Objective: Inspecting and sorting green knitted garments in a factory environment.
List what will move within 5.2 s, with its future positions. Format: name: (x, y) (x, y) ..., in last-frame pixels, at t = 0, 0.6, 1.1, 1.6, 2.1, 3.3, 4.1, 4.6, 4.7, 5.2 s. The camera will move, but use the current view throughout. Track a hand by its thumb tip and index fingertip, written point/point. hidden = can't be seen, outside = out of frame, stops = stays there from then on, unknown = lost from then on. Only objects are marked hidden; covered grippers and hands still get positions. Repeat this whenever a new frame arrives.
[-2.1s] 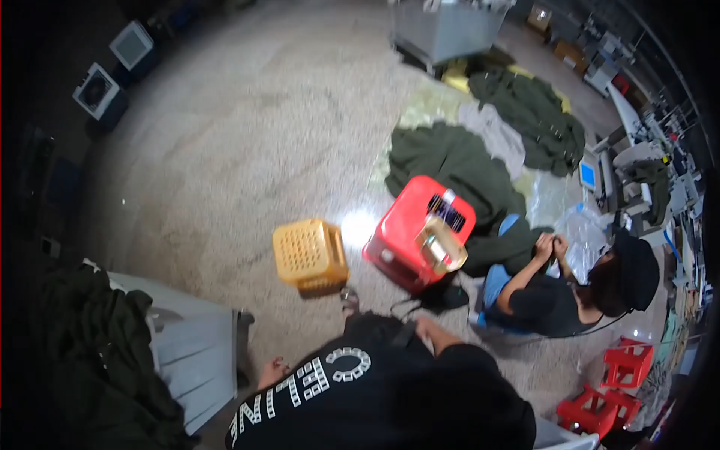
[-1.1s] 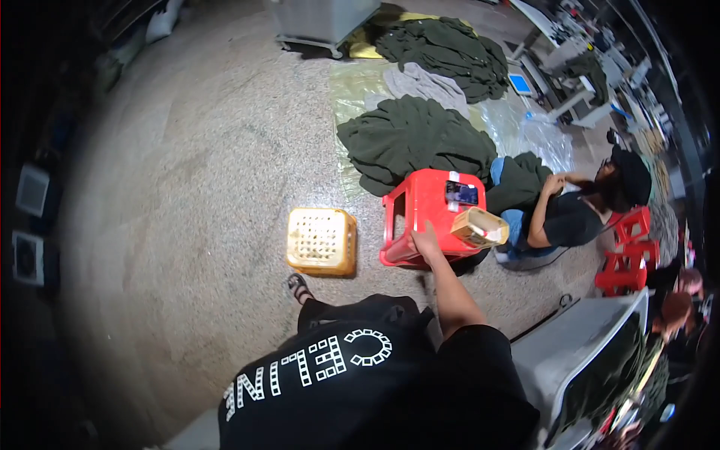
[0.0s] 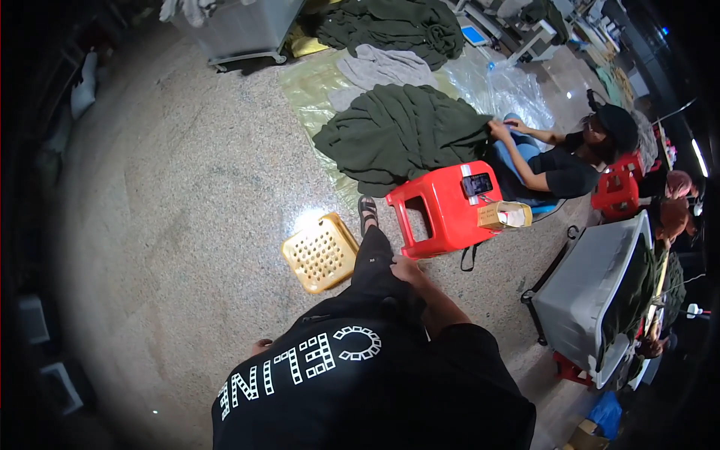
dark green knitted cardigan: hidden hidden hidden (430, 123) (369, 105) (324, 134) (286, 194) (340, 192) stops
left hand: (275, 345)/(271, 342) (287, 217)/(280, 219) (276, 203)/(275, 202) (294, 191)/(297, 187) (315, 171)/(310, 153) (288, 112)/(289, 112) (169, 179)/(171, 173) (244, 211)/(246, 206) (232, 207)/(232, 205) (261, 164)/(264, 162)
right hand: (389, 267)/(392, 263) (382, 201)/(383, 204) (423, 157)/(420, 166) (441, 131)/(447, 133) (415, 58)/(413, 57) (379, 134)/(380, 127) (344, 208)/(344, 198) (412, 194)/(413, 189) (413, 193)/(414, 189) (404, 185)/(406, 177)

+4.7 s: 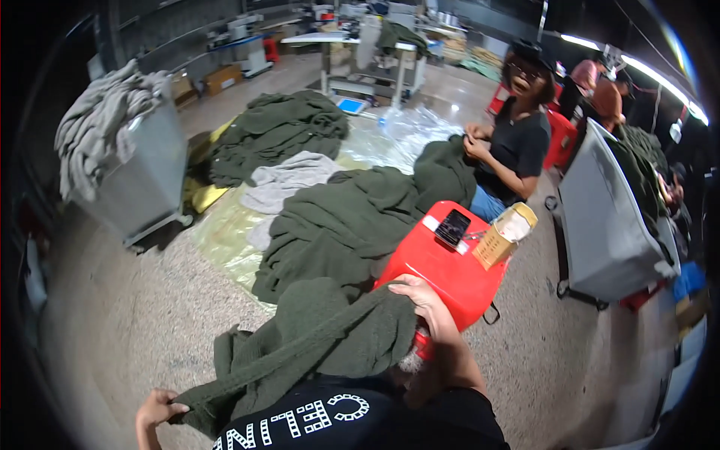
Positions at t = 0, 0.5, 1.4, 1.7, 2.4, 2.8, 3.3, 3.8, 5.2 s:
dark green knitted cardigan: (309, 343) (306, 337) (246, 343) (243, 340) (259, 335) (261, 334) (259, 335) (252, 341) (266, 338)
left hand: (185, 411)/(183, 408) (190, 348)/(191, 343) (240, 320)/(243, 318) (242, 321)/(245, 319) (255, 336)/(255, 329) (245, 342)/(248, 335) (243, 330)/(242, 323) (250, 329)/(248, 322) (230, 322)/(237, 319)
right hand: (391, 289)/(389, 284) (375, 287)/(371, 275) (264, 331)/(244, 324) (260, 331)/(245, 323) (272, 334)/(257, 325) (264, 339)/(254, 331) (262, 328)/(253, 320) (262, 324)/(260, 319) (317, 296)/(307, 291)

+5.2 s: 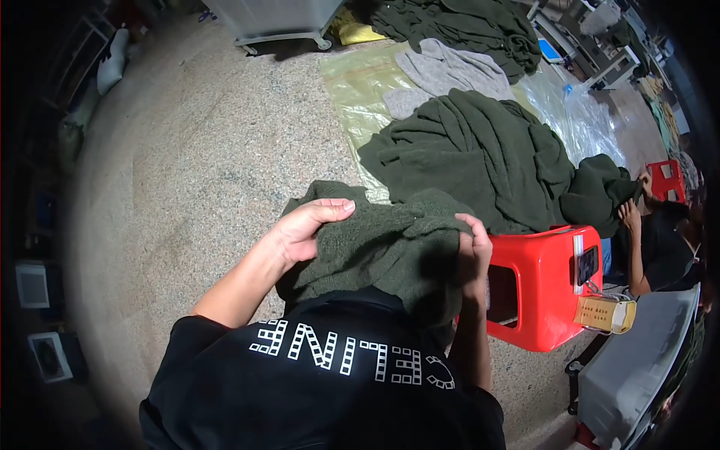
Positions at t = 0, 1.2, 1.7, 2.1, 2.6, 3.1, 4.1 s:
left hand: (350, 209)/(359, 208) (341, 220)/(356, 203) (372, 207)/(371, 200) (381, 219)/(389, 215) (377, 230)/(381, 215) (370, 228)/(379, 221) (343, 224)/(350, 212)
right hand: (460, 237)/(452, 221) (430, 229)/(421, 222) (410, 256)/(408, 236) (405, 242)/(397, 226) (403, 247)/(395, 225) (394, 247)/(396, 226) (441, 228)/(441, 214)

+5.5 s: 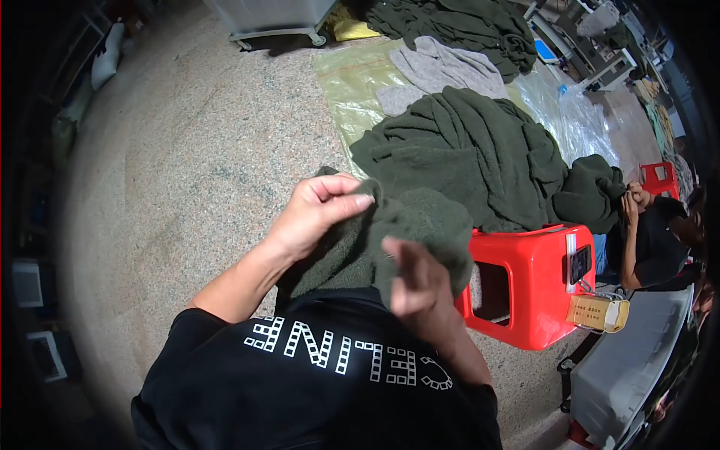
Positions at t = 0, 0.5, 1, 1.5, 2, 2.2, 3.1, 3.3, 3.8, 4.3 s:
dark green knitted cardigan: (374, 238) (371, 249) (371, 253) (372, 248) (375, 245) (367, 245) (375, 245) (378, 239) (374, 243) (374, 243)
left hand: (362, 200)/(366, 198) (375, 229)/(382, 223) (370, 240)/(377, 229) (362, 234)/(372, 233) (367, 226)/(365, 217) (336, 220)/(335, 214) (355, 234)/(370, 231) (367, 277)/(378, 270) (321, 184)/(335, 185) (329, 195)/(342, 201)
right hand: (404, 268)/(398, 243) (395, 248)/(396, 238) (401, 251)/(393, 241) (390, 255)/(387, 239) (417, 235)/(418, 218) (421, 234)/(426, 219) (439, 218)/(439, 204) (429, 217)/(426, 203) (446, 248)/(445, 242) (478, 248)/(471, 228)

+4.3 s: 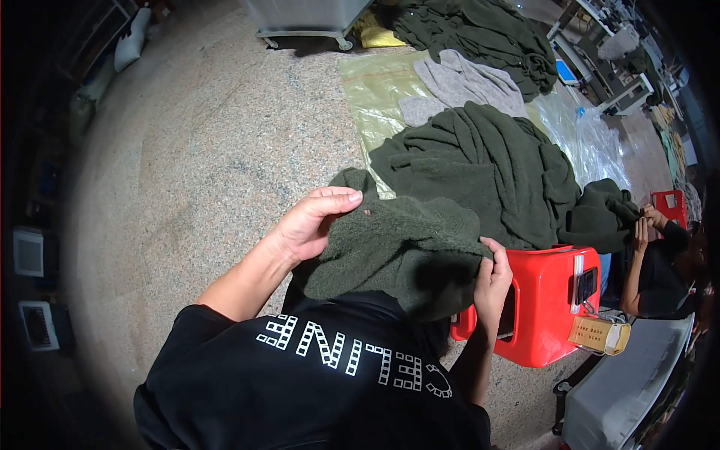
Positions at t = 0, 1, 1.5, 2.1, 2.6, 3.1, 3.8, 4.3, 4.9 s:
dark green knitted cardigan: (391, 247) (394, 248) (391, 246) (386, 246) (386, 248) (372, 250) (365, 236) (373, 245) (381, 247)
left hand: (354, 196)/(366, 203) (358, 223)/(365, 218) (351, 194)/(359, 196) (350, 206)/(361, 211) (355, 212)/(362, 218) (362, 218)/(370, 220) (314, 165)/(327, 164) (394, 217)/(399, 211) (373, 240)/(382, 231)
right hand: (490, 261)/(485, 241) (501, 254)/(506, 241) (489, 246)/(491, 239) (485, 252)/(488, 239) (487, 250)/(490, 240) (439, 251)/(438, 228) (436, 256)/(434, 241) (407, 243)/(401, 227) (406, 248)/(401, 232)

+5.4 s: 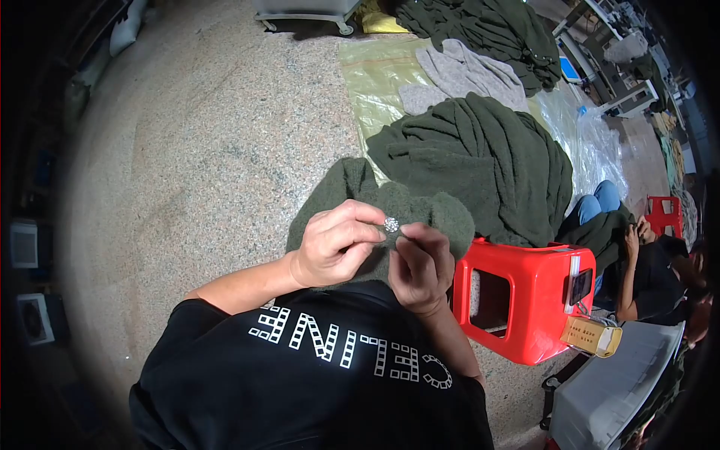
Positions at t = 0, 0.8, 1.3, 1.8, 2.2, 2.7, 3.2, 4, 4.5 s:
dark green knitted cardigan: (377, 231) (369, 241) (306, 183) (224, 179) (305, 202) stops
dark green knitted cardigan: hidden hidden (497, 179) (493, 176) (497, 184) (358, 274) (386, 300) (377, 252) (391, 247)
left hand: (372, 237)/(376, 235) (312, 310)/(332, 304) (147, 109)/(150, 106) (218, 232)/(215, 213) (444, 200)/(447, 159) (231, 320)/(312, 209) (174, 178)/(210, 161) (201, 210)/(199, 201) (405, 232)/(401, 230)
right hand: (397, 242)/(400, 237) (395, 221)/(388, 200) (475, 192)/(477, 181) (514, 191)/(513, 192) (411, 239)/(420, 225) (434, 227)/(456, 200) (524, 319)/(541, 301) (524, 282)/(529, 274) (462, 283)/(464, 255)

